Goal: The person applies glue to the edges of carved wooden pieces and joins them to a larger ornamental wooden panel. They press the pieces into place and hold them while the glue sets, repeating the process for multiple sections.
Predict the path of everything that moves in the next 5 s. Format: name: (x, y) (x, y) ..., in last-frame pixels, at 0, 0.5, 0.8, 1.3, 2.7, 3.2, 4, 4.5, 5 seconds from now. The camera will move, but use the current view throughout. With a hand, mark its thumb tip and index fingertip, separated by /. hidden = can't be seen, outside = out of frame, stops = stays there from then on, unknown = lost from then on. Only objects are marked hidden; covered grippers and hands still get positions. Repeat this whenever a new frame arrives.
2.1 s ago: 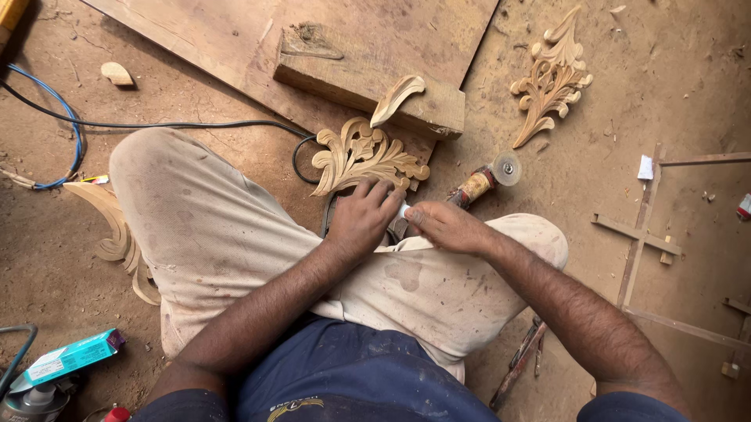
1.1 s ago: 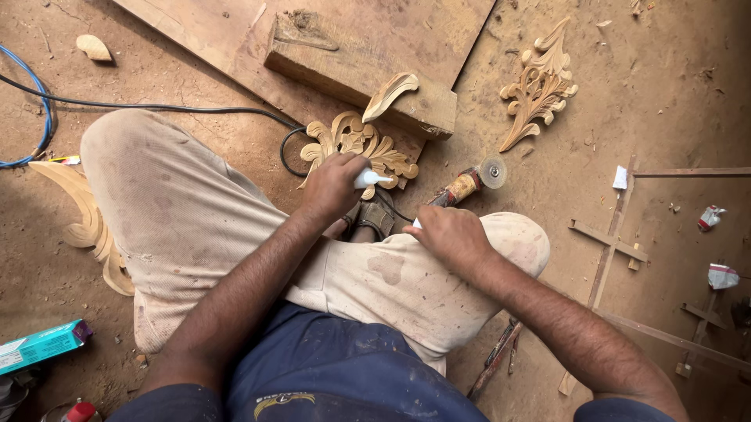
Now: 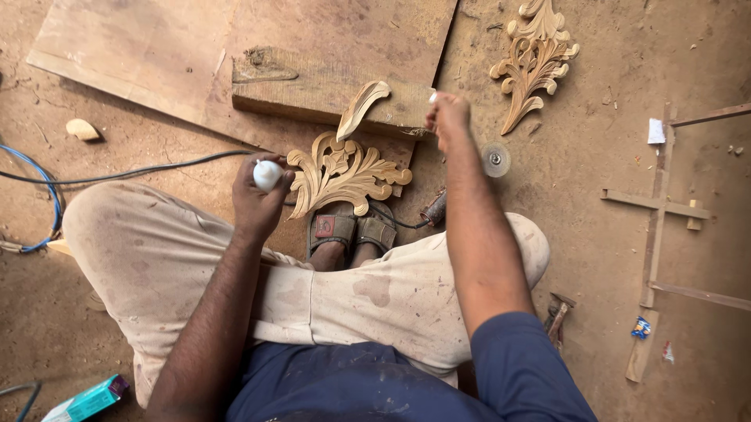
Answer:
white plastic glue bottle: (266, 175) (262, 171) (265, 155) (281, 162) (502, 93) (523, 81) (568, 82) (456, 78) (493, 54)
small white bottle cap: (433, 98) (422, 115) (430, 139) (403, 146) (409, 149) stops
large carved floral wooden panel: (344, 176) (344, 176) (344, 176) (344, 176) (344, 176) (357, 166) (343, 71) (342, 27) (403, 119)
left hand: (292, 173)/(278, 159) (280, 176)/(263, 155) (282, 161)/(262, 138) (294, 169)/(280, 147) (317, 124)/(299, 115) (327, 161)/(292, 143) (270, 117)/(283, 122) (325, 131)/(297, 103) (208, 147)/(209, 74)
right hand: (435, 101)/(433, 98) (422, 117)/(425, 113) (432, 141)/(435, 139) (402, 148)/(405, 147) (475, 108)/(492, 88) (496, 94)/(518, 79) (557, 92)/(572, 71) (452, 96)/(459, 74) (481, 61)/(497, 42)

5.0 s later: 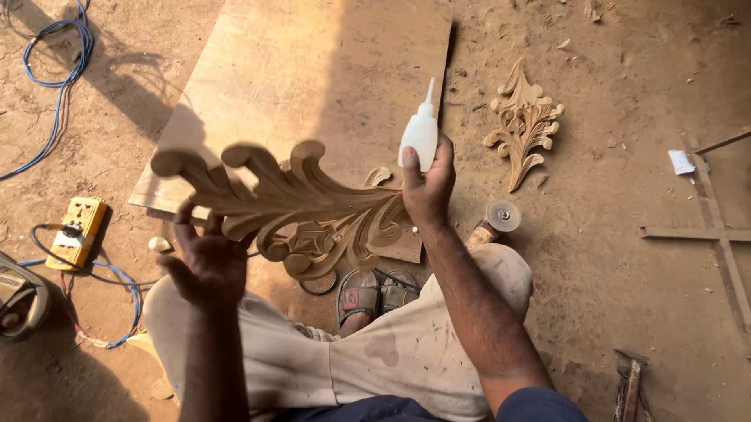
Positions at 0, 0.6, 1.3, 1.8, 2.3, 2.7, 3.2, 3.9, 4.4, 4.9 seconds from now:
white plastic glue bottle: (419, 137) (384, 163) (337, 208) (333, 212) (333, 212) (332, 213) (332, 214) (334, 213) (340, 212) (352, 210)
large carved floral wooden panel: (293, 205) (204, 236) (175, 234) (158, 232) (153, 229) (151, 226) (151, 224) (153, 225) (156, 225) (173, 226)
left hand: (187, 249)/(199, 199) (111, 267)/(138, 243) (121, 257)/(160, 238) (123, 251)/(157, 239) (127, 249)/(160, 240) (136, 245)/(162, 231) (132, 238)/(160, 227) (128, 241)/(160, 230) (123, 244)/(155, 231) (124, 246)/(152, 226)
right hand: (406, 146)/(424, 128) (377, 181)/(388, 142) (357, 216)/(332, 192) (352, 220)/(323, 201) (352, 221)/(324, 201) (352, 220)/(323, 202) (352, 220)/(323, 203) (355, 221)/(327, 203) (359, 220)/(334, 201) (371, 216)/(347, 198)

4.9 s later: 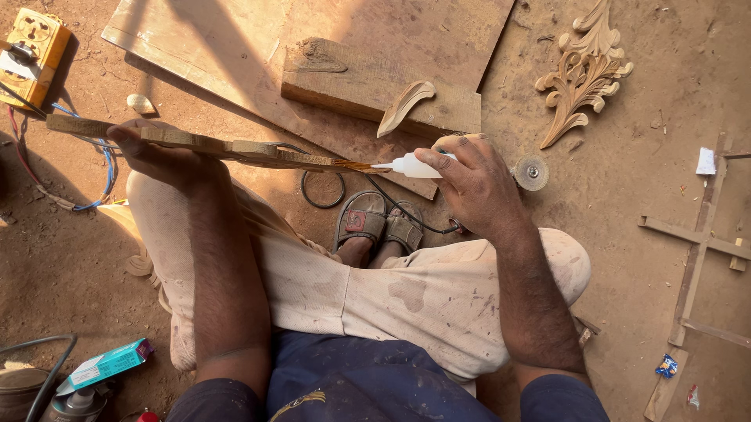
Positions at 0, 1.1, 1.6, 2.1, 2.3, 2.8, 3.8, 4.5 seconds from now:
white plastic glue bottle: (418, 165) (425, 167) (436, 162) (423, 169) (420, 170) (413, 172) (409, 173) (509, 152)
large carved floral wooden panel: (223, 148) (217, 147) (216, 149) (217, 150) (219, 150) (224, 150) (224, 148) (231, 168)
left hand: (110, 140)/(143, 117) (103, 146)/(146, 141) (102, 147)/(142, 135) (105, 149)/(145, 134) (112, 145)/(118, 125) (120, 139)/(157, 135) (133, 136)/(171, 138) (134, 175)/(164, 156)
right hand: (436, 177)/(418, 151) (440, 182)/(428, 153) (452, 178)/(439, 148) (439, 182)/(427, 152) (435, 184)/(421, 154) (429, 186)/(415, 157) (420, 186)/(410, 159) (502, 163)/(520, 147)

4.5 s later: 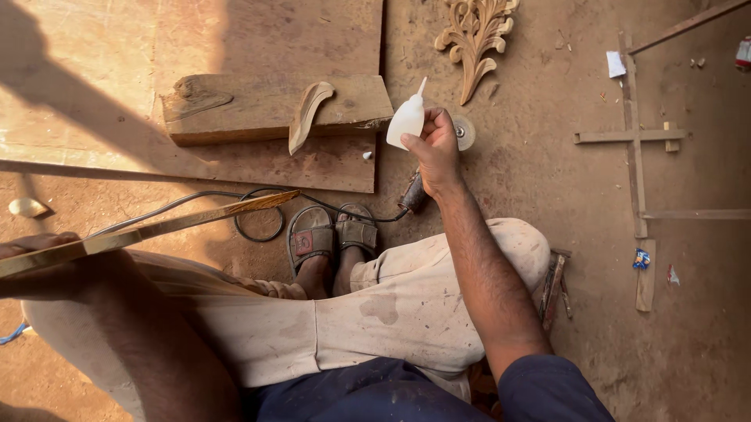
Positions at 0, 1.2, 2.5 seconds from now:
white plastic glue bottle: (407, 121) (388, 163) (334, 201)
large carved floral wooden panel: (123, 238) (118, 212) (130, 176)
small curved carved wooden leaf: (306, 115) (306, 115) (296, 151)
left hand: outside/(33, 258) outside outside
right hand: (404, 134)/(416, 111) (391, 162)/(401, 169) (345, 182)/(335, 154)

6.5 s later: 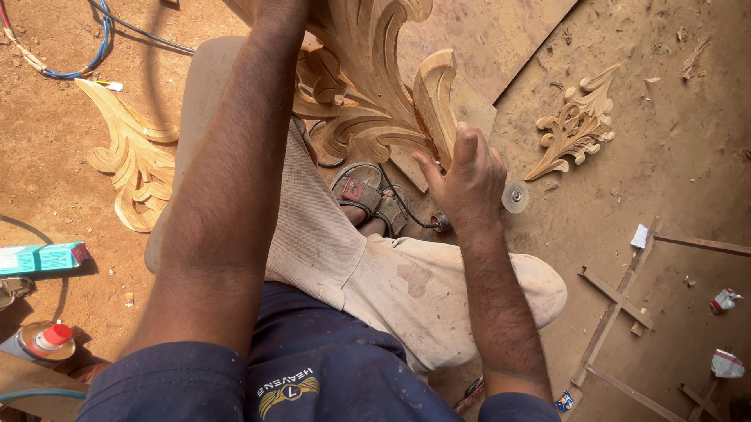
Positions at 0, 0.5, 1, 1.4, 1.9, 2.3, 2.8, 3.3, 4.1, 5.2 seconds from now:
large carved floral wooden panel: hidden hidden (361, 66) (356, 7) outside outside (459, 137) (436, 295) (401, 292) (413, 297)
small curved carved wooden leaf: (437, 105) (441, 99) (442, 99) (453, 70) (479, 83) (501, 94) (503, 156) (505, 223) (488, 259) (598, 254)
right hand: (414, 158)/(457, 128) (413, 148)/(465, 100) (415, 150)/(465, 103) (420, 144)/(468, 109) (433, 141)/(479, 102) (537, 167)/(586, 112) (429, 219)/(486, 184) (508, 322)/(506, 256) (514, 293)/(491, 225) (646, 322)/(659, 293)

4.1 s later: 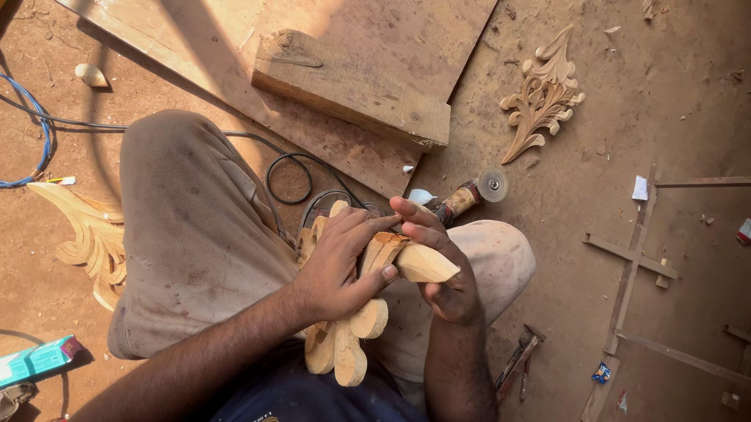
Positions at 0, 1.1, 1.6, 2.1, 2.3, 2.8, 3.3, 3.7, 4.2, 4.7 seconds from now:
large carved floral wooden panel: (338, 311) (358, 309) (301, 250) (297, 248) (297, 252) (291, 250) (288, 252) (294, 261) (323, 278) (296, 253)
small curved carved wooden leaf: (417, 260) (525, 232) (468, 249) (450, 253) (449, 250) (438, 250) (426, 250) (419, 250) (416, 252) (426, 252)
left hand: (395, 274)/(393, 218) (367, 317)/(332, 237) (378, 281)/(347, 208) (379, 276)/(349, 201) (377, 275)/(343, 212) (372, 273)/(341, 207) (370, 278)/(348, 200) (368, 281)/(334, 213) (378, 286)/(374, 201) (405, 287)/(391, 223)
right hand: (438, 296)/(410, 226) (574, 299)/(589, 262) (527, 270)/(556, 232) (507, 263)/(535, 225) (505, 261)/(532, 228) (497, 263)/(520, 239) (478, 270)/(499, 248) (461, 271)/(488, 246) (449, 278)/(473, 251) (440, 276)/(468, 248)

